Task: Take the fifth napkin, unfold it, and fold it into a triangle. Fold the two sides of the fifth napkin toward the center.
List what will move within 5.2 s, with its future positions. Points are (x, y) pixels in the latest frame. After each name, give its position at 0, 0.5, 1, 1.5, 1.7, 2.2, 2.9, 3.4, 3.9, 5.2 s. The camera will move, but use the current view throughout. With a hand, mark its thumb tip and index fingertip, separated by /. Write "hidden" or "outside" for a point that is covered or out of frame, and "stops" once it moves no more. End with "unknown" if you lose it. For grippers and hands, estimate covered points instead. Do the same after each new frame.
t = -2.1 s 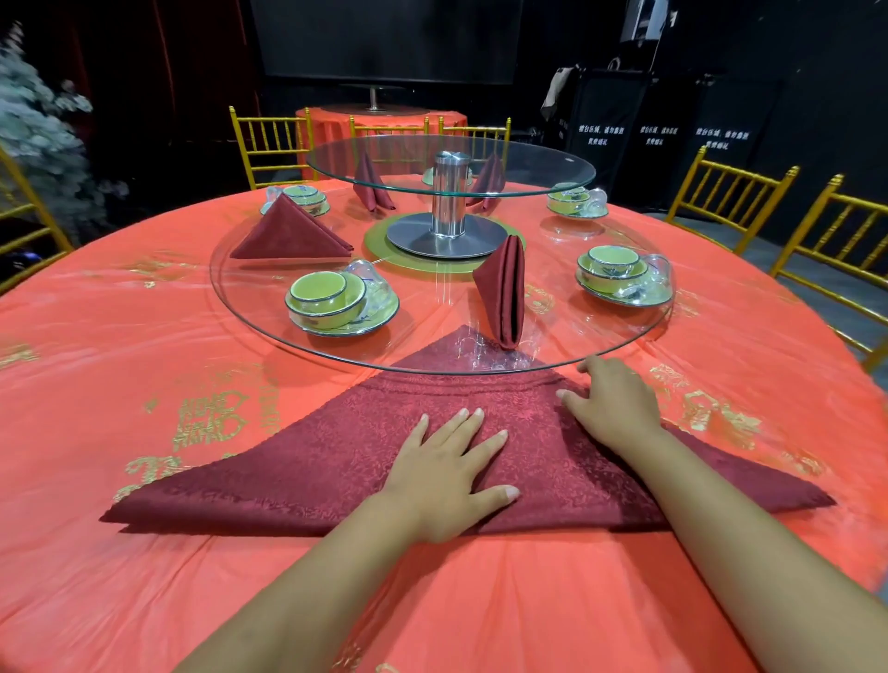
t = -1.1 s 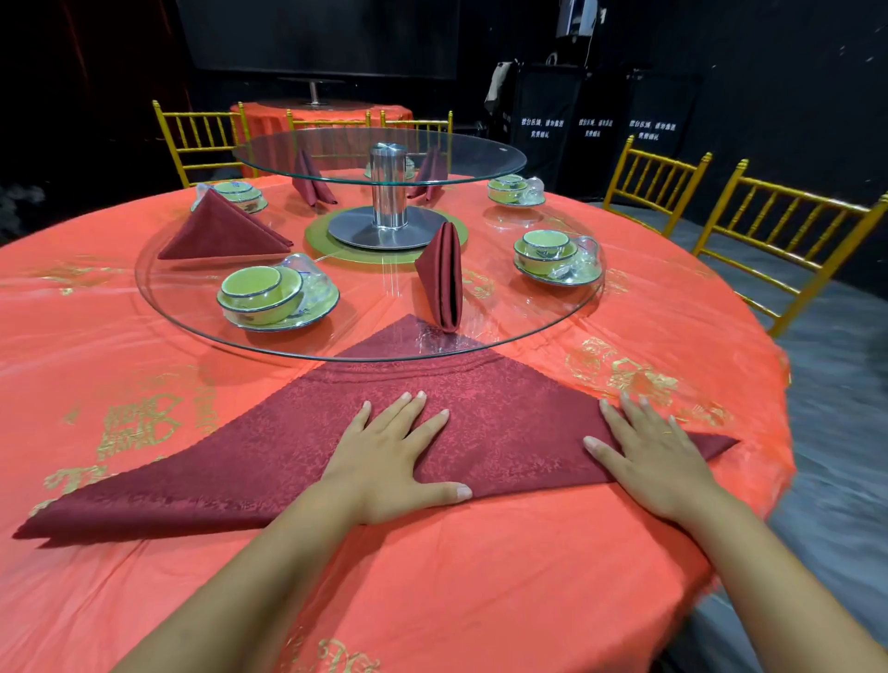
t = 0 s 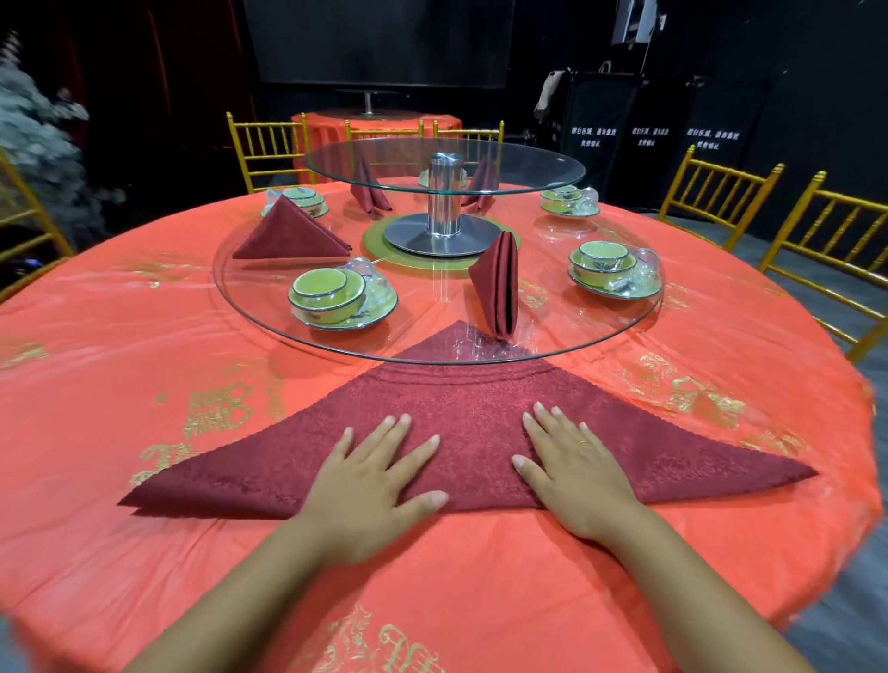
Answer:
burgundy cloth napkin: (465, 437) (465, 437) (461, 430) (489, 437) (479, 450) (507, 451) (508, 459) (509, 454) stops
left hand: (442, 499)/(437, 425) (322, 468)/(310, 413) (340, 484)/(340, 416) (246, 442)/(261, 443) (288, 398)/(290, 372) (409, 375)/(387, 360) (377, 401)/(362, 401) (384, 392)/(387, 388) (451, 452)/(438, 408) (467, 496)/(452, 422)
right hand: (516, 451)/(524, 405) (508, 452)/(516, 403) (453, 517)/(426, 492) (493, 513)/(457, 507) (506, 539)/(484, 551) (479, 533)/(456, 458) (460, 506)/(451, 471) (458, 472)/(447, 448) (468, 472)/(459, 440) (475, 542)/(470, 488)

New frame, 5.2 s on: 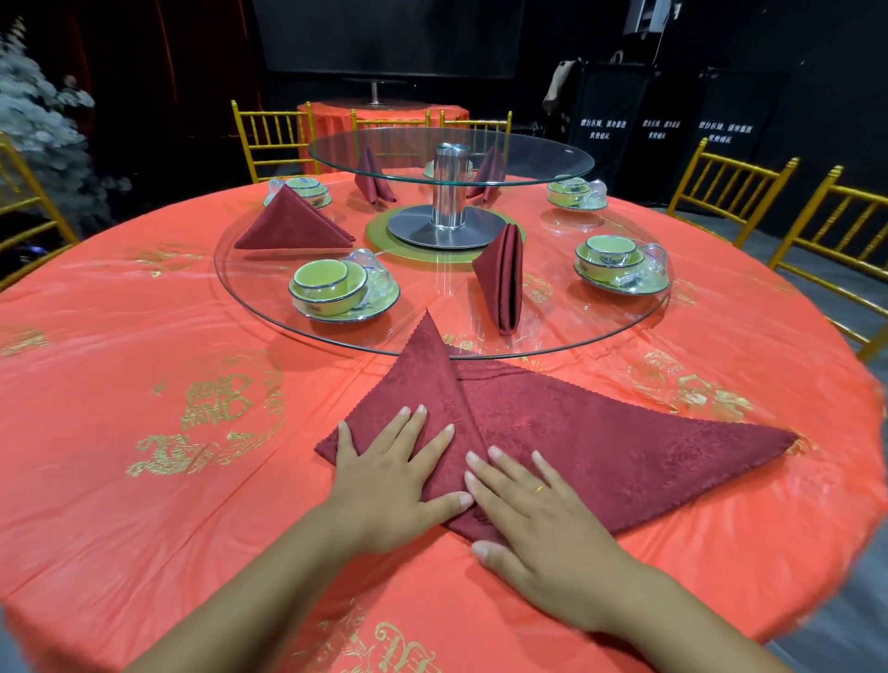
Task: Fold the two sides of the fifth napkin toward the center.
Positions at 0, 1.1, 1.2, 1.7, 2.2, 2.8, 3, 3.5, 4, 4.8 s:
burgundy cloth napkin: (506, 447) (511, 450) (505, 450) (469, 470) (466, 469) (468, 468) (468, 465) (460, 470) (461, 469) (415, 483)
left hand: (467, 494)/(453, 418) (368, 485)/(397, 471) (367, 482)/(392, 480) (356, 561)/(363, 552) (435, 454)/(425, 405) (442, 434)/(407, 378) (442, 458)/(408, 401) (447, 465)/(410, 401) (447, 463)/(411, 402) (435, 448)/(398, 382)
right hand: (474, 541)/(470, 485) (477, 560)/(464, 470) (477, 560)/(461, 471) (471, 590)/(434, 515) (473, 607)/(447, 519) (474, 608)/(451, 523) (478, 579)/(444, 516) (634, 441)/(631, 412) (631, 417)/(658, 439) (415, 413)/(412, 414)

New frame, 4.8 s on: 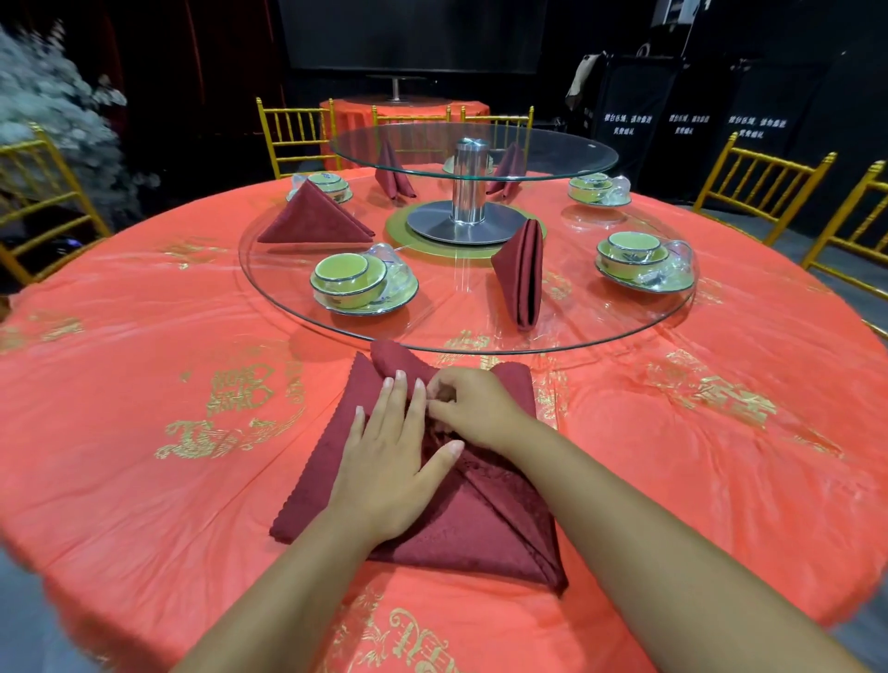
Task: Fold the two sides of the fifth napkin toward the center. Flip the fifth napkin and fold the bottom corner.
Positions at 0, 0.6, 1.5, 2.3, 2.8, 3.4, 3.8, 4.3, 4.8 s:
left hand: (451, 440)/(415, 375) (463, 453)/(431, 394) (442, 468)/(433, 395) (453, 446)/(435, 386) (461, 444)/(440, 389) (446, 414)/(407, 375) (455, 406)/(442, 361) (461, 437)/(449, 387) (461, 448)/(457, 401)
right hand: (432, 406)/(429, 407) (494, 505)/(482, 441) (506, 543)/(484, 533) (496, 582)/(489, 526) (491, 577)/(469, 504) (457, 597)/(437, 496) (456, 591)/(438, 495) (507, 458)/(508, 401) (521, 410)/(520, 388)

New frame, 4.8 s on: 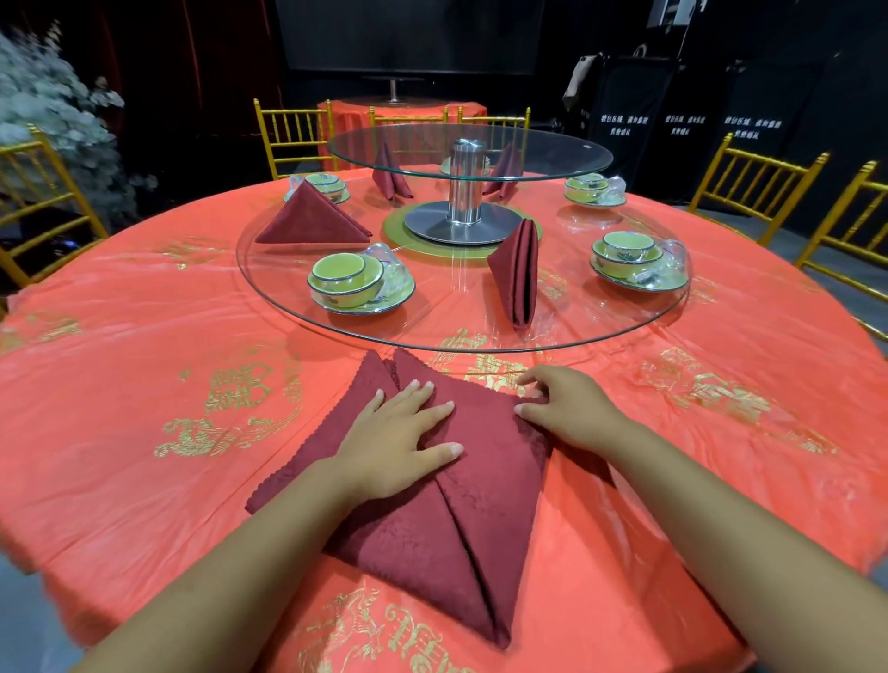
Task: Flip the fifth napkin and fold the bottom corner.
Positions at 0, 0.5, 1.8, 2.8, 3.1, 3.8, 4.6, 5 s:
burgundy cloth napkin: (430, 483) (427, 498) (435, 266) (447, 439) (447, 443) (451, 448) (445, 452) (442, 454)
left hand: (457, 444)/(453, 398) (350, 425)/(311, 420) (350, 247)/(348, 268) (379, 439)/(348, 448) (389, 442)/(377, 387) (473, 449)/(466, 385) (477, 453)/(470, 394) (485, 485)/(470, 395)
right hand: (516, 407)/(515, 385) (501, 430)/(526, 419) (528, 259)/(526, 265) (519, 420)/(540, 432) (524, 411)/(540, 424) (521, 415)/(540, 429) (526, 422)/(551, 439) (525, 422)/(549, 431)

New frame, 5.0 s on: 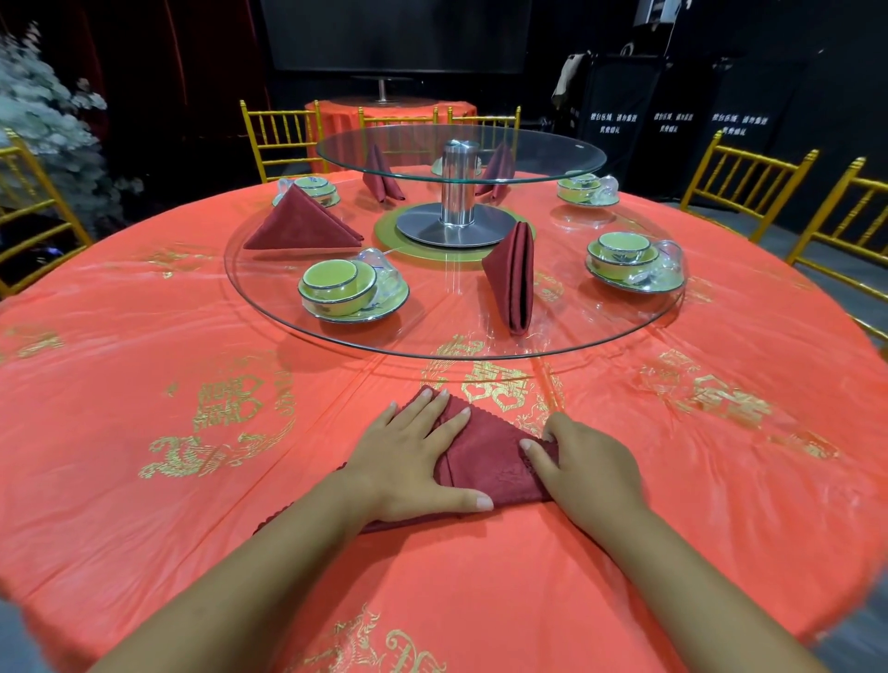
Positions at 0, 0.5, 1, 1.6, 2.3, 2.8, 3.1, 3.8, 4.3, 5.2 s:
burgundy cloth napkin: (441, 468) (442, 467) (445, 467) (447, 463) (437, 465) (439, 470) (445, 487) (474, 484) stops
left hand: (486, 501)/(468, 404) (487, 511)/(467, 403) (488, 510)/(469, 402) (481, 494)/(452, 384) (364, 549)/(374, 474) (361, 507)/(361, 493) (426, 519)/(414, 528) (444, 470)/(445, 419) (499, 506)/(487, 423) (395, 472)/(394, 473)
right hand: (525, 432)/(550, 441) (505, 516)/(501, 429) (512, 452)/(535, 391) (442, 463)/(474, 392) (441, 463)/(473, 394) (427, 475)/(448, 436) (488, 501)/(441, 456) (485, 483)/(482, 415) (480, 497)/(475, 429) (543, 501)/(503, 476)

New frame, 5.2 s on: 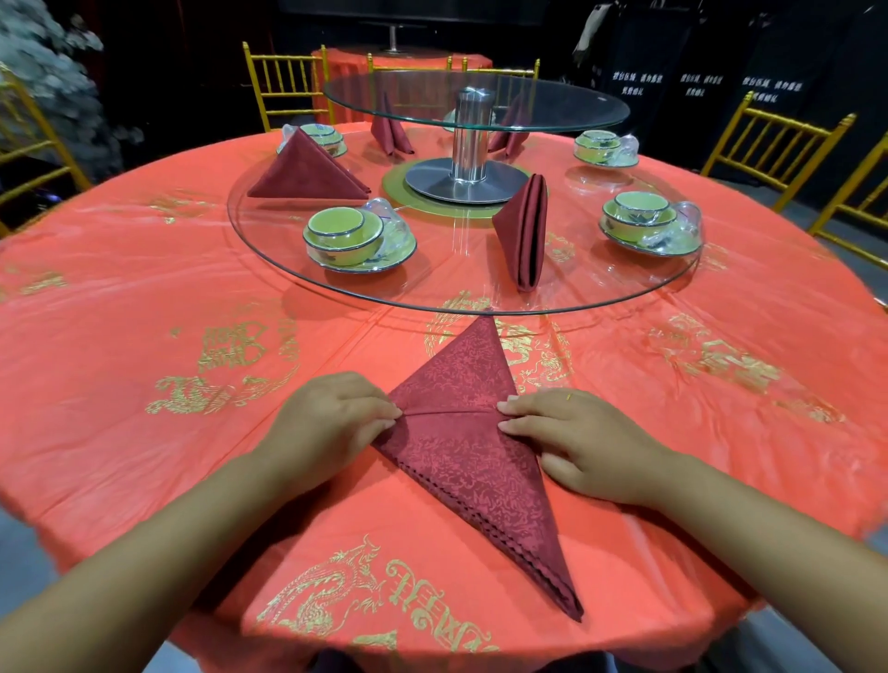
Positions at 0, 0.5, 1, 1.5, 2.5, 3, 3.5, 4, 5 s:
burgundy cloth napkin: (472, 437) (470, 394) stops
left hand: (398, 417)/(397, 419) (390, 444)/(376, 430) (398, 392)/(373, 423) (397, 402)/(364, 421) (489, 420)/(473, 361) (490, 422)/(475, 364) (497, 373)/(499, 337) (418, 414)/(434, 371) (420, 416)/(436, 374)
right hand: (543, 451)/(504, 427) (515, 405)/(515, 424) (516, 398)/(538, 419) (506, 405)/(510, 372) (497, 415)/(481, 371) (490, 368)/(502, 326) (495, 369)/(500, 330) (491, 369)/(500, 330) (510, 476)/(493, 445)

